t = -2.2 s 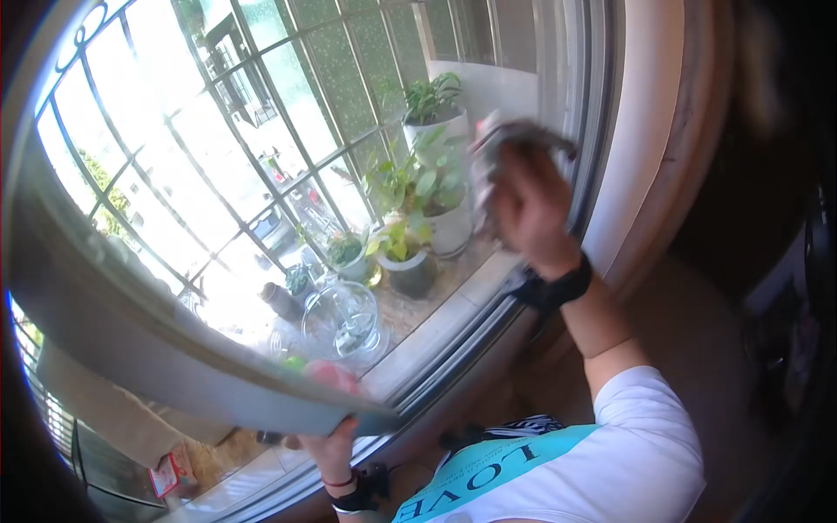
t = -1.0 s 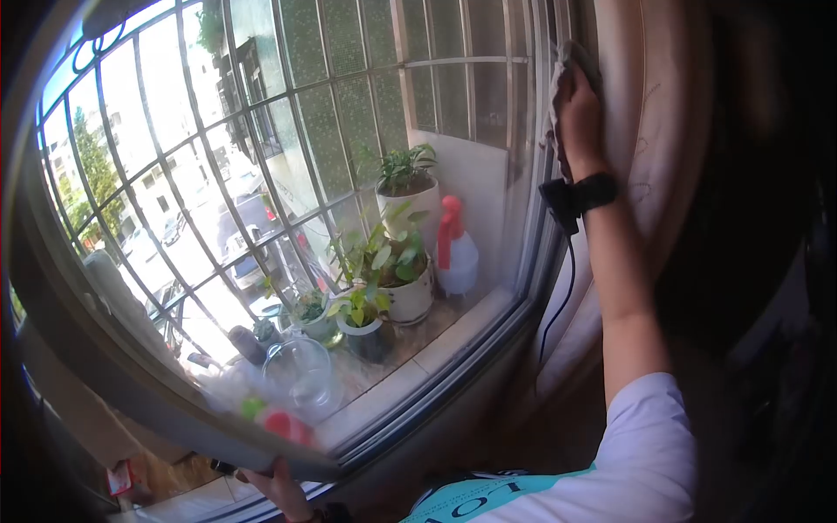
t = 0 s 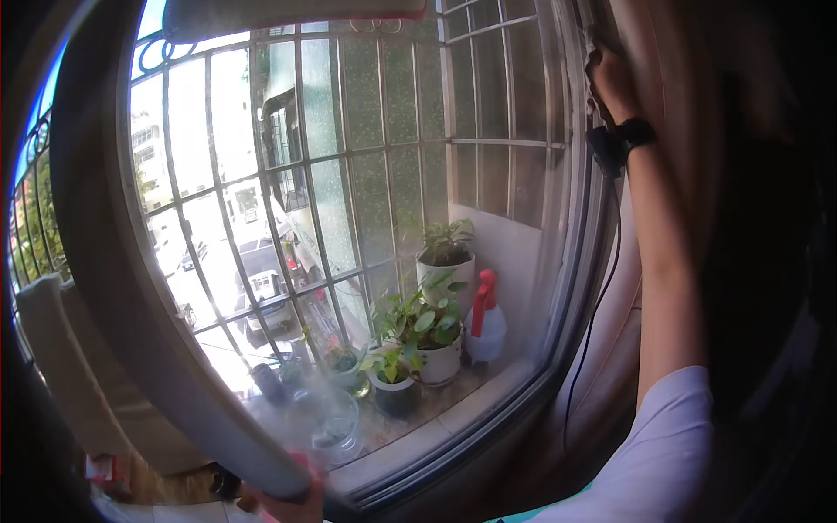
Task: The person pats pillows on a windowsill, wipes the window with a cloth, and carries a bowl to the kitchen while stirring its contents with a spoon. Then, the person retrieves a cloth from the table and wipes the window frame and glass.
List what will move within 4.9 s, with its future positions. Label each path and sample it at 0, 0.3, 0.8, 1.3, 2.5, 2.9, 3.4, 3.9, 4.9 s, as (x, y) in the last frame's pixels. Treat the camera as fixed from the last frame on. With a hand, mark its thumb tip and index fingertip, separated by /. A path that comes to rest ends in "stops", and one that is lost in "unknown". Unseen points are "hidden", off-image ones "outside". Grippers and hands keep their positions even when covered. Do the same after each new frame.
grey-green cleaning cloth: (598, 55) (582, 36) (220, 329) (297, 410) (284, 450) (269, 196) (296, 425) (259, 373) (396, 434)
grey-framed glass window sash: (353, 235) (350, 265) (358, 275) (355, 287) (370, 284) stops
left hand: (312, 476)/(237, 464) (311, 474)/(250, 461) (320, 475)/(253, 456) (327, 479)/(253, 451) (363, 427)/(291, 426) (305, 197)/(293, 78) (350, 426)/(319, 417) (301, 368)/(252, 354) (411, 418)/(374, 407)
right hand: (587, 38)/(583, 29) (575, 16)/(569, 9) (231, 352)/(193, 311) (295, 423)/(263, 398) (525, 358)/(525, 334) (543, 335)/(549, 309) (545, 335)/(551, 310) (556, 322)/(559, 301) (569, 302)/(570, 283)

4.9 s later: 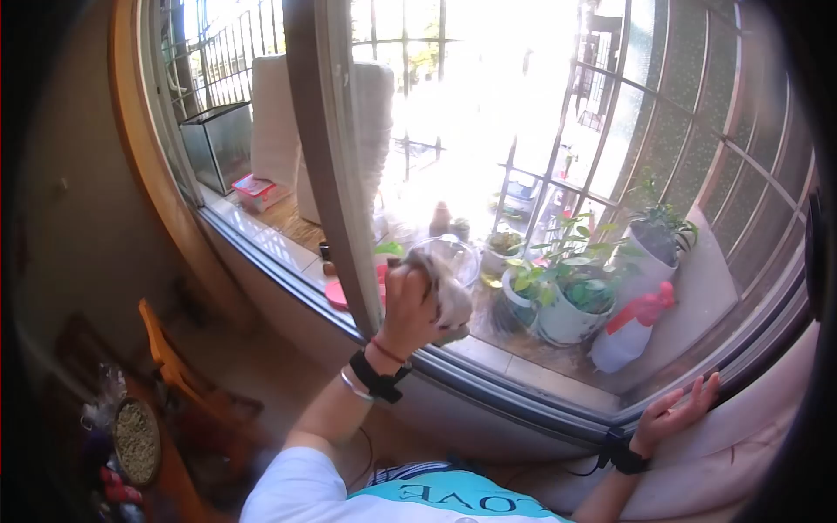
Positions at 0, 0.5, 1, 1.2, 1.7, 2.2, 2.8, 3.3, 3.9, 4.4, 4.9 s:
grey-green cleaning cloth: (438, 290) (372, 222) (372, 186) (407, 188) (431, 216) (503, 215) outside hidden outside (665, 51) (666, 60)
left hand: (463, 296)/(447, 255) (391, 226)/(372, 201) (391, 194)/(376, 173) (443, 202)/(410, 183) (460, 250)/(459, 222) (517, 229)/(537, 196) outside unknown
right hand: (684, 388)/(704, 371) (677, 392)/(695, 378) (677, 392)/(693, 379) (675, 393)/(692, 380) (676, 396)/(694, 382) (674, 397)/(692, 382) (716, 377)/(724, 360) unknown

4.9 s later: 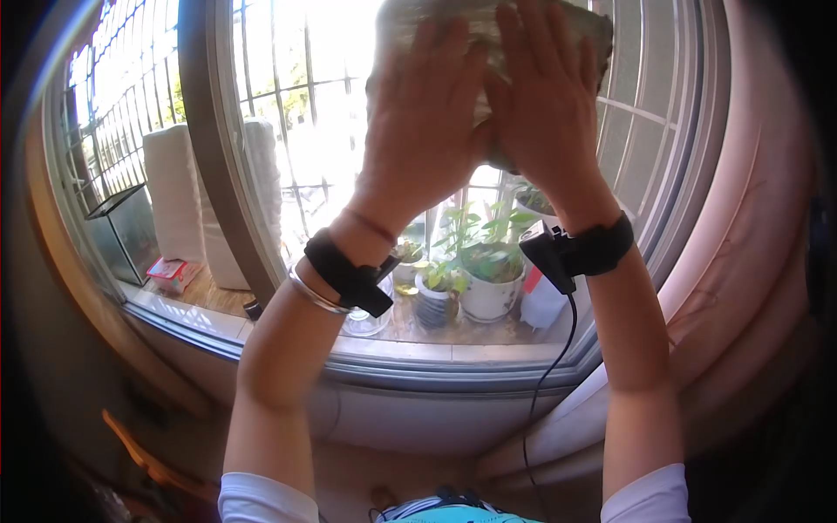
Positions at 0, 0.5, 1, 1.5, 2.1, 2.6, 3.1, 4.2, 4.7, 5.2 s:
grey-green cleaning cloth: (487, 59) (409, 175) (426, 157) (575, 236) (285, 264) (635, 265) (331, 280) (308, 319) (598, 318) (321, 324)
grey-framed glass window sash: (432, 177) (432, 177) (432, 177) (432, 177) (408, 194) (430, 179) (410, 178) (410, 202) (420, 219) (398, 218)
left hand: (491, 113)/(489, 47) (368, 252)/(370, 213) (404, 248)/(406, 203) (261, 242)/(220, 216) (242, 236)/(237, 208) (260, 235)/(224, 216) (245, 234)/(231, 218) (259, 235)/(230, 218) (265, 244)/(232, 220) (268, 244)/(232, 220)
right hand: (493, 77)/(513, 11) (370, 228)/(368, 180) (403, 204)/(402, 162) (582, 238)/(601, 211) (325, 252)/(302, 227) (611, 255)/(628, 237) (359, 286)/(348, 250) (321, 321)/(320, 292) (581, 308)/(595, 300) (342, 331)/(336, 303)

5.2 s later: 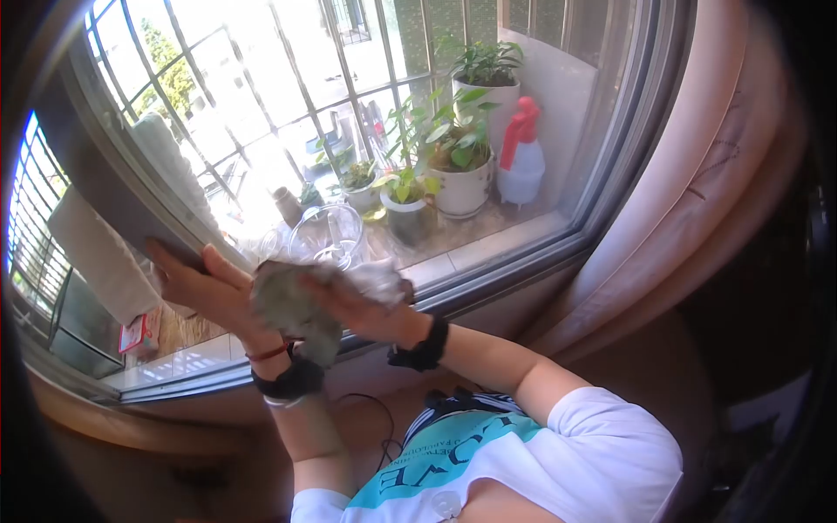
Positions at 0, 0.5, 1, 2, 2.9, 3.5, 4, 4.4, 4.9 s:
grey-green cleaning cloth: (314, 301) (321, 303) (541, 256) (300, 277) hidden hidden hidden hidden hidden
grey-framed glass window sash: (353, 131) (345, 144) (355, 153) (340, 104) (344, 18) (350, 7) (331, 2) (339, 8) (347, 11)
left hand: (206, 241)/(150, 239) (206, 247)/(152, 243) (208, 244)/(152, 241) (229, 256)/(167, 258) (249, 264)/(199, 256) stops
right hand: (340, 296)/(318, 267) (317, 304)/(291, 283) (518, 247)/(534, 229) (322, 253)/(278, 244) unknown

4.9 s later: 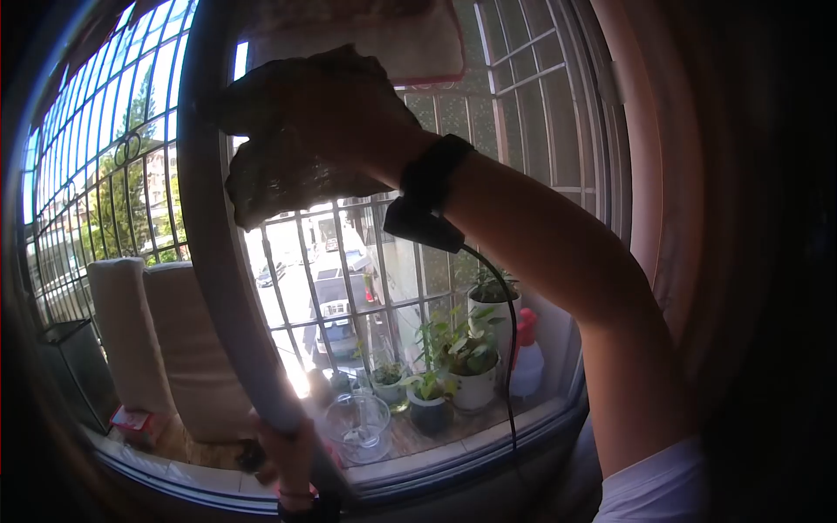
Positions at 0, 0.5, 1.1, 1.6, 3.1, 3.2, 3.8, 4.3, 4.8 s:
grey-green cleaning cloth: (294, 137) (612, 123) (302, 251) (584, 185) (619, 234) (618, 236) (344, 302) (279, 327) (430, 294)
grey-framed glass window sash: (399, 242) (401, 260) (404, 282) (406, 285) (398, 315) (400, 318) (410, 330) (384, 337) (411, 325)
left hand: (303, 419)/(261, 399) (300, 417)/(257, 398) (299, 415)/(259, 396) (297, 418)/(250, 403) (294, 416)/(248, 405) (296, 416)/(248, 405) (317, 423)/(266, 401) (329, 412)/(283, 367) (477, 368)/(460, 322)
right hand: (280, 110)/(276, 74) (601, 118)/(607, 100) (300, 233)/(289, 203) (581, 171)/(579, 149) (603, 254)/(605, 249) (602, 248)/(608, 253) (357, 255)/(346, 225) (284, 359)/(268, 318) (455, 335)/(445, 313)

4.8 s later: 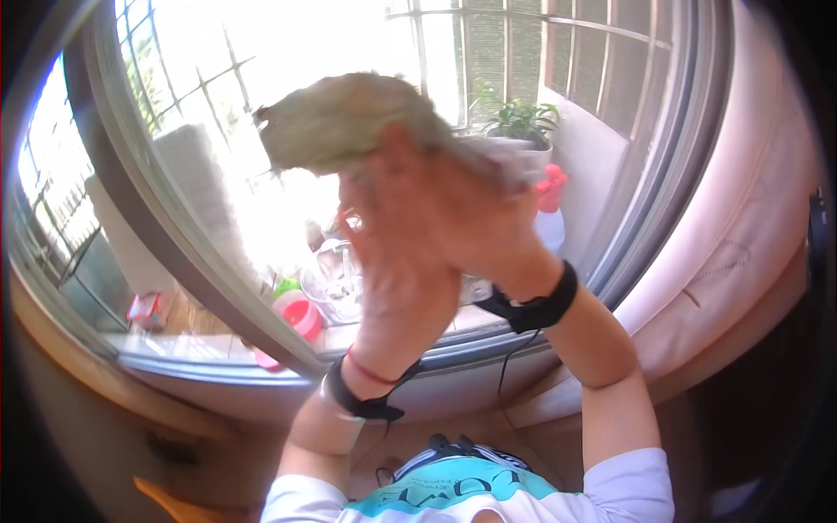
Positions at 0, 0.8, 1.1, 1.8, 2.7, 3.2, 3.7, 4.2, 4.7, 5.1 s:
grey-green cleaning cloth: (373, 124) (538, 130) (257, 153) (249, 183) (279, 285) (291, 314) (301, 330) (313, 347) (292, 257) (300, 302)
left hand: (446, 246)/(420, 172) (491, 242)/(505, 180) (282, 259)/(240, 189) (245, 133)/(177, 100) (167, 11)/(157, 4) (283, 296)/(269, 285) unknown
right hand: (410, 191)/(389, 155) (500, 187)/(543, 138) (276, 203)/(255, 149) (578, 236)/(599, 199) stops

